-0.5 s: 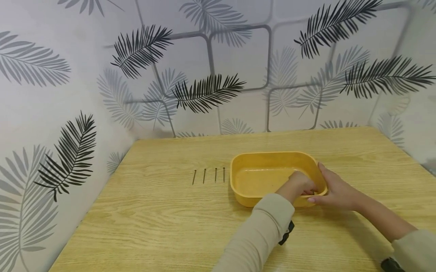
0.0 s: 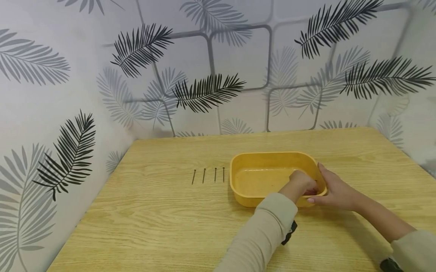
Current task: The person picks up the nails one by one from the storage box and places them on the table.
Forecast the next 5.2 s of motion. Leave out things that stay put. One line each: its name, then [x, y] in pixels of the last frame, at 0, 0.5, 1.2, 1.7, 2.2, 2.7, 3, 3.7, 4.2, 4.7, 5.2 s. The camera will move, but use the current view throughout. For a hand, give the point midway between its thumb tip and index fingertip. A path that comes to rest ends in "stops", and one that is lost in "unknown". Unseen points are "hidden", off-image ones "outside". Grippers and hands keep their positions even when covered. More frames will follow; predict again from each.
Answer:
dark metal nail: hidden [314, 184] [291, 172] [278, 165] [264, 160] [249, 156] [241, 154] [216, 154] [200, 160] hidden hidden

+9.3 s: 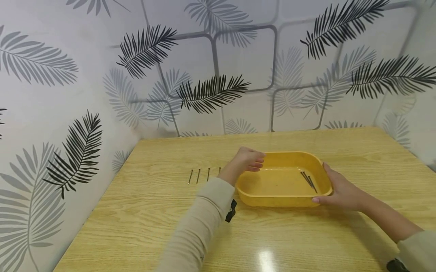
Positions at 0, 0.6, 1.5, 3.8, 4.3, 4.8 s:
dark metal nail: [307, 179] [307, 179] [307, 179] hidden hidden [296, 184]
left hand: [261, 154] [275, 160] [294, 172] unknown

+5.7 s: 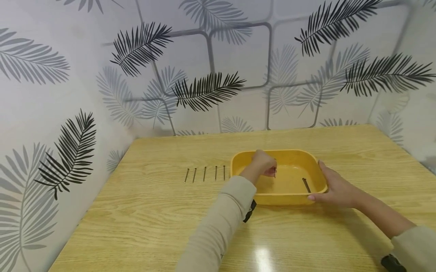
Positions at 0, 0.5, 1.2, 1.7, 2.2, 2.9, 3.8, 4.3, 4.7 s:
dark metal nail: [275, 170] [263, 163] [243, 157] [228, 156] [215, 158] [191, 163] hidden hidden hidden
left hand: [270, 161] [261, 158] [244, 153] [230, 151] [218, 154] [195, 158] [177, 170] stops

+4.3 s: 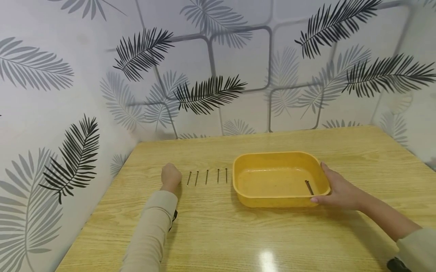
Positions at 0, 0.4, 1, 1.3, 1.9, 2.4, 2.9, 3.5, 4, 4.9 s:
left hand: [180, 171] [181, 171] [180, 171] [181, 173] [189, 162] [202, 154] [217, 150] [239, 151] [253, 156] [274, 167]

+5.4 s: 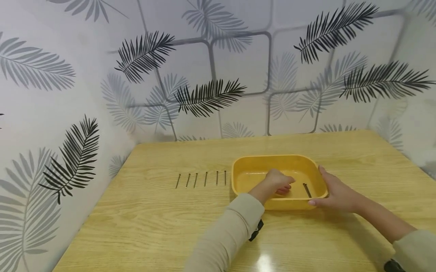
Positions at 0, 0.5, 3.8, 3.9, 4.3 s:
dark metal nail: [307, 190] [307, 190] hidden hidden [292, 172]

